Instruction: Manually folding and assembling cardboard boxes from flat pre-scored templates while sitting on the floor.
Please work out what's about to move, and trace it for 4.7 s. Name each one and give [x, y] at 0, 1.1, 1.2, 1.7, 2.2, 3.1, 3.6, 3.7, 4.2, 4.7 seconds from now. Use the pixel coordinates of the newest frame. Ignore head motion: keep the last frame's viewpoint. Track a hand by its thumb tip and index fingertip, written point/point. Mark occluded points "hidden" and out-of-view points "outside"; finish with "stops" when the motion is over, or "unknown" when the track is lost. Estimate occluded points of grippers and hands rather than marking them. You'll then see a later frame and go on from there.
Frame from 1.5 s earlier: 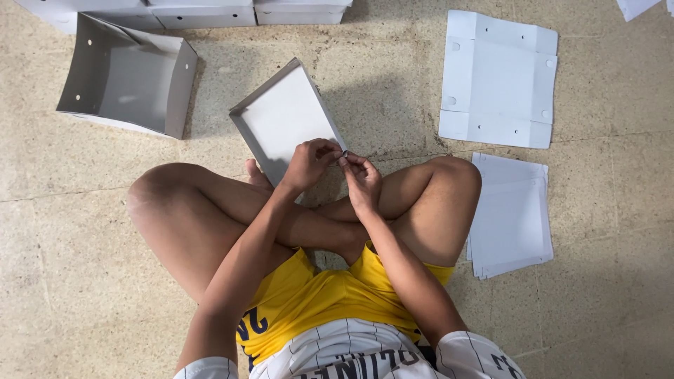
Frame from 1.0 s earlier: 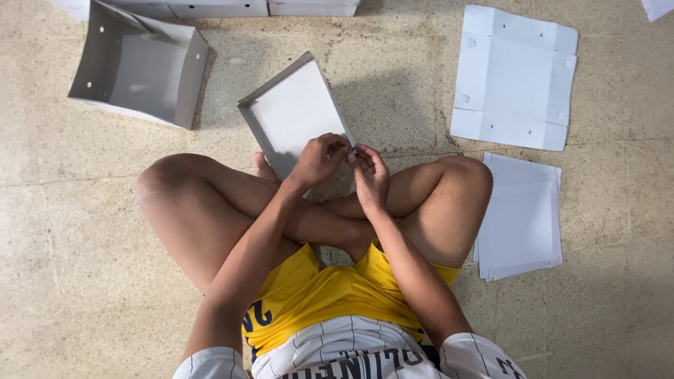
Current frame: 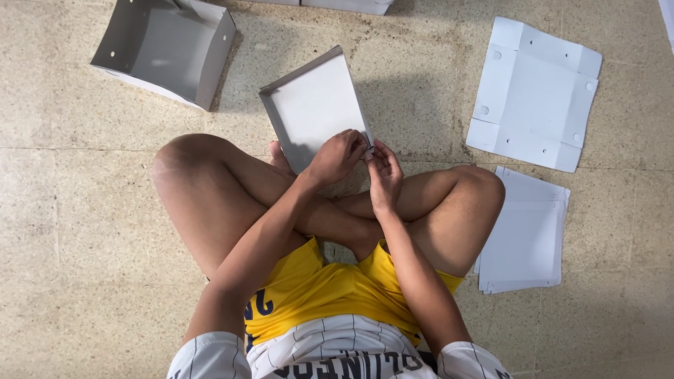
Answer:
shallow white cardboard box lid: [315, 112] [322, 117] [323, 117] [320, 118] [321, 119] [363, 123] [363, 124] [365, 117] [369, 101] [378, 84]
left hand: [363, 147]/[363, 147] [366, 150]/[367, 151] [367, 152]/[367, 154] [368, 152]/[367, 151] [367, 157]/[368, 156] [363, 182]/[358, 184] [347, 176]/[346, 173] [343, 168]/[344, 160] [335, 143]/[326, 145] [316, 119]/[318, 112]
right hand: [368, 156]/[377, 143] [368, 159]/[370, 148] [372, 161]/[374, 150] [370, 162]/[373, 148] [370, 161]/[375, 149] [402, 134]/[422, 120] [413, 137]/[419, 122] [417, 137]/[421, 123] [407, 139]/[416, 124] [408, 143]/[417, 124]

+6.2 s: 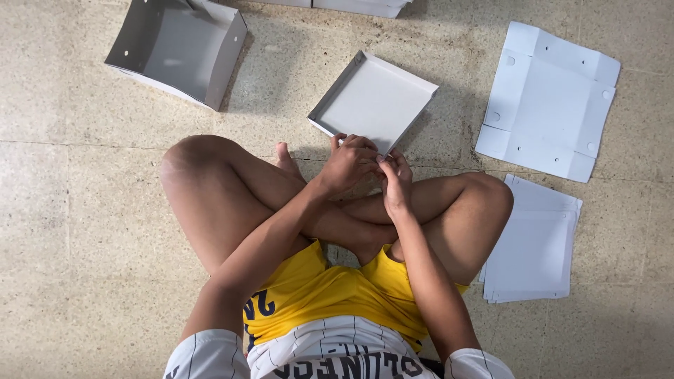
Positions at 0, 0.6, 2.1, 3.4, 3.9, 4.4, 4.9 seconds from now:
shallow white cardboard box lid: [373, 103] [367, 96] [365, 98] [355, 102] stops
left hand: [378, 168]/[377, 161] [375, 157]/[374, 153] [373, 151]/[374, 153] stops
right hand: [379, 157]/[386, 147] [380, 155]/[387, 144] [377, 157]/[375, 156] stops

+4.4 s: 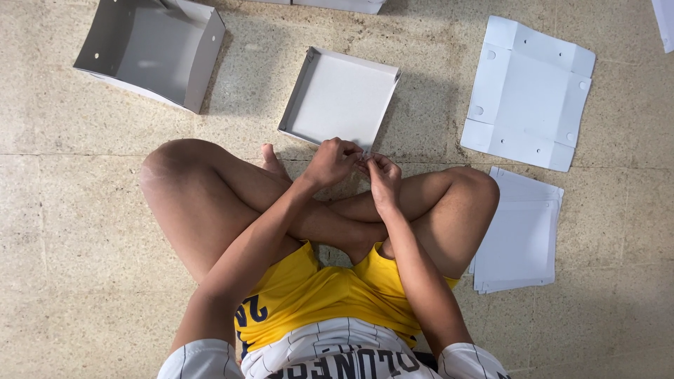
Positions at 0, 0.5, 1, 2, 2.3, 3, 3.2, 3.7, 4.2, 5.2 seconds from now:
shallow white cardboard box lid: [340, 100] [338, 99] [330, 97] [350, 93] [361, 90] [364, 95] [345, 82] [364, 110] [374, 137] [346, 150]
left hand: [357, 154]/[362, 155] [358, 153]/[361, 155] [354, 151]/[358, 146] [354, 158]/[366, 145] [359, 154]/[358, 154] [356, 146]/[355, 148] [316, 114]/[317, 113] [316, 141]/[321, 143] [329, 147]/[320, 120] [358, 200]/[362, 194]
right hand: [365, 158]/[362, 158] [365, 160]/[364, 159] [358, 162]/[358, 152] [360, 160]/[366, 140] [360, 159]/[370, 138] [372, 158]/[370, 143] [369, 160]/[362, 146] [427, 163]/[443, 145] [408, 164]/[418, 146] [404, 220]/[425, 193]

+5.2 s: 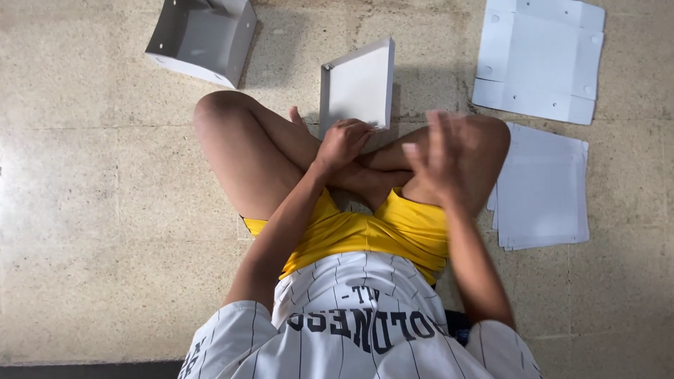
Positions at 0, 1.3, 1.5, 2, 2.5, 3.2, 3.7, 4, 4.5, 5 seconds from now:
shallow white cardboard box lid: [358, 87] [325, 42] [331, 47] [329, 52] [336, 55] [339, 85] [338, 89] [337, 90] [339, 83] [339, 84]
left hand: [372, 134]/[375, 129] [349, 90]/[352, 85] [354, 89]/[355, 85] [354, 96]/[356, 91] [366, 98]/[367, 88] [381, 112]/[383, 113] stops
right hand: [413, 145]/[431, 118] [545, 150]/[544, 149] [542, 156]/[545, 147] [564, 140]/[581, 135] [426, 127]/[444, 103] [384, 121]/[389, 109] [388, 123]/[391, 118] [387, 121]/[389, 116] stops

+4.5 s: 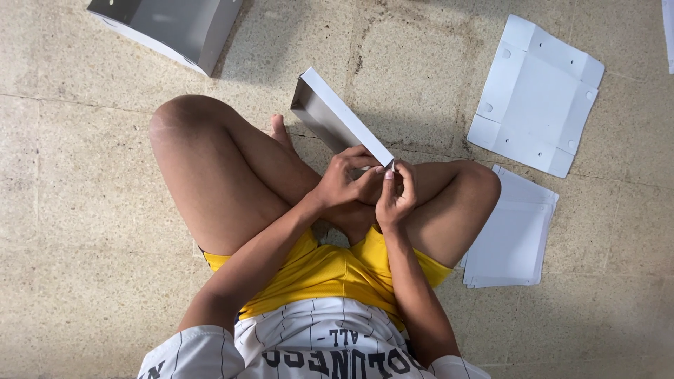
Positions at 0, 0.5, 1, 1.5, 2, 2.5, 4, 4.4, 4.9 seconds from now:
shallow white cardboard box lid: [341, 120] [341, 120] [339, 117] [346, 107] [343, 109] [344, 110] [334, 110] [339, 112] [364, 109]
left hand: [383, 168]/[387, 167] [384, 167]/[386, 165] [379, 163]/[382, 165] [380, 162]/[383, 160] [383, 163]/[387, 159] [382, 162]/[385, 160] [380, 161]/[377, 157] [381, 162]/[384, 161] [385, 169]/[388, 163]
right hand: [391, 168]/[393, 162] [390, 168]/[392, 161] [385, 171]/[386, 167] [379, 172]/[381, 169] [384, 168]/[387, 165] [382, 168]/[385, 167] [377, 169]/[394, 152] [380, 169]/[398, 155] [396, 172]/[396, 159]

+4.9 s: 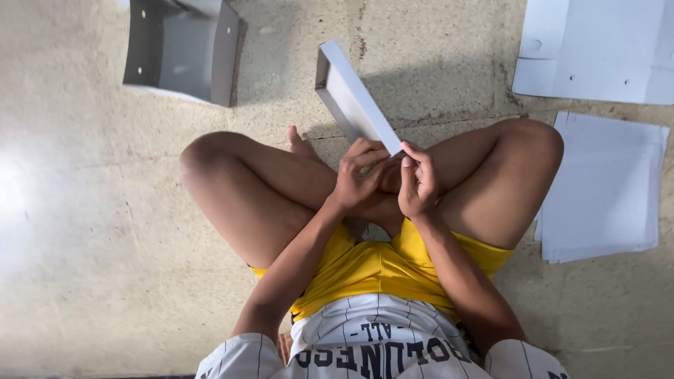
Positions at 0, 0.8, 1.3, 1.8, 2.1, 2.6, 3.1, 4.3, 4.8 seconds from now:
shallow white cardboard box lid: [356, 101] [362, 70] [351, 82] [357, 87] [354, 78] [362, 60] [366, 65] [366, 64] [364, 69]
left hand: [392, 158]/[394, 152] [378, 123]/[381, 119] [371, 137]/[369, 138] [322, 122]/[328, 90] [299, 106]/[302, 97] [309, 98]/[312, 96] [318, 102]/[318, 97] [317, 98]/[323, 102] [316, 109]/[322, 109]
right hand: [408, 158]/[405, 144] [407, 158]/[403, 144] [385, 164]/[381, 156] [393, 154]/[389, 145] [372, 136]/[374, 132] [391, 111]/[392, 109] [402, 112]/[400, 109] [402, 109]/[400, 112] [395, 118]/[396, 118]

